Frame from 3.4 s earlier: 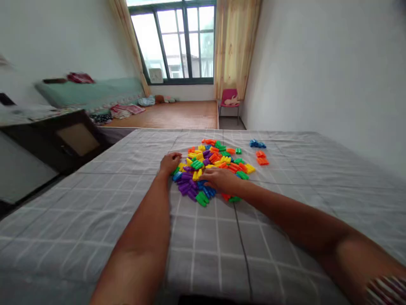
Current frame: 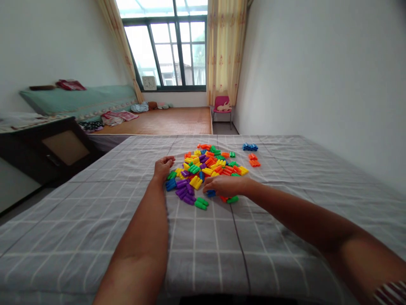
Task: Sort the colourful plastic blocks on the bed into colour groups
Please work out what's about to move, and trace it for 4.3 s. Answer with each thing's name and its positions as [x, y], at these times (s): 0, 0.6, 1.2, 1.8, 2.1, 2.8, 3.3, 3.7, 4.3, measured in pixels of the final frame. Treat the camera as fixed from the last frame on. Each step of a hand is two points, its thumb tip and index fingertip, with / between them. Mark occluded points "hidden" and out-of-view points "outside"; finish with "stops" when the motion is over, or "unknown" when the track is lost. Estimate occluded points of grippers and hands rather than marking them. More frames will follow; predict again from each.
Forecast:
blue plastic block: [211, 192] [214, 173] [259, 149] stops
right hand: [218, 191]/[204, 195] [217, 179]/[211, 172] [257, 151]/[260, 145] [261, 151]/[259, 145] [267, 151]/[265, 147] [193, 174]/[188, 170] [203, 164]/[199, 164] [199, 162]/[197, 161] [210, 161]/[211, 163]

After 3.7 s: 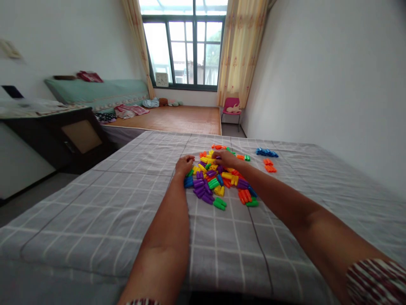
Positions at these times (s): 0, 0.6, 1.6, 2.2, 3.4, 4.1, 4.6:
yellow plastic block: hidden hidden hidden [274, 168] [280, 183] stops
right hand: [215, 162]/[213, 160] [229, 162]/[228, 164] unknown

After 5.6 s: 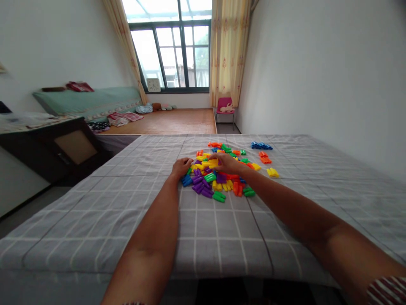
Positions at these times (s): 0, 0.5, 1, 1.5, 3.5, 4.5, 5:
yellow plastic block: [214, 163] [281, 153] [285, 169] [272, 168] stops
right hand: [213, 169]/[209, 162] [275, 155]/[275, 153] [286, 175]/[279, 166] [273, 174]/[268, 166] unknown

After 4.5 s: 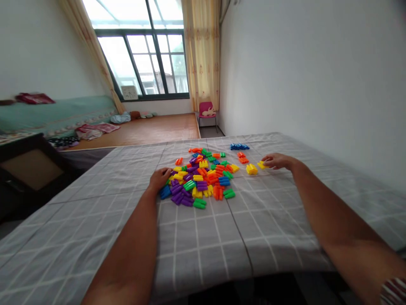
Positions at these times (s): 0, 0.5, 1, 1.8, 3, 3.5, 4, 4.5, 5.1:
yellow plastic block: hidden hidden hidden [179, 177] [203, 157] [261, 160] [259, 167] stops
right hand: [261, 165]/[261, 163] [263, 173]/[258, 166] [262, 165]/[260, 161] [186, 179]/[179, 175] [205, 158]/[204, 153] [259, 159]/[260, 160] [256, 164]/[258, 165] [257, 159]/[258, 163] [193, 179]/[186, 175]

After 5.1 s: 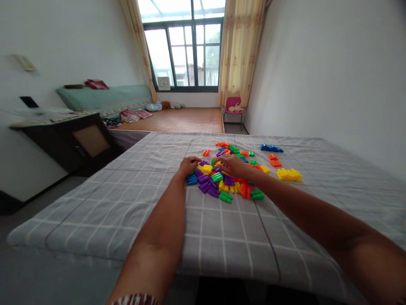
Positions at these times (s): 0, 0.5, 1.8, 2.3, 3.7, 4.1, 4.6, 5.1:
yellow plastic block: [284, 176] [284, 176] [284, 176] [284, 176] [291, 183] stops
yellow plastic block: hidden hidden [221, 167] [274, 150] [287, 172] stops
orange plastic block: hidden hidden hidden hidden hidden [243, 174] [244, 177] [272, 146]
right hand: [221, 170]/[214, 165] [214, 163]/[208, 162] [224, 170]/[217, 167] [273, 151]/[273, 146] [291, 175]/[290, 178] [256, 173]/[250, 170] [249, 182]/[246, 177] [271, 154]/[269, 147]

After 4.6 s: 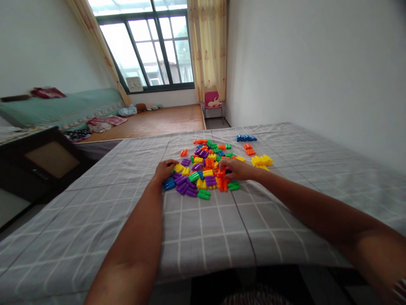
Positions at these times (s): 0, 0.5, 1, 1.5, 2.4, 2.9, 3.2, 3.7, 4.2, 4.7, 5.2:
orange plastic block: [220, 172] [243, 138] [254, 145] [255, 146] [255, 146] [255, 146] [255, 146] [255, 146] [255, 146] hidden hidden
orange plastic block: hidden hidden hidden hidden hidden [221, 172] [224, 164] [236, 159] [248, 132] [248, 143] [249, 145]
right hand: [226, 176]/[223, 172] [244, 145]/[240, 139] [256, 149]/[253, 142] [251, 142]/[246, 137] [226, 164]/[225, 166] [221, 180]/[217, 177] [226, 168]/[225, 163] [237, 161]/[233, 156] [250, 137]/[247, 130] [248, 145]/[247, 141] [247, 146]/[246, 141]

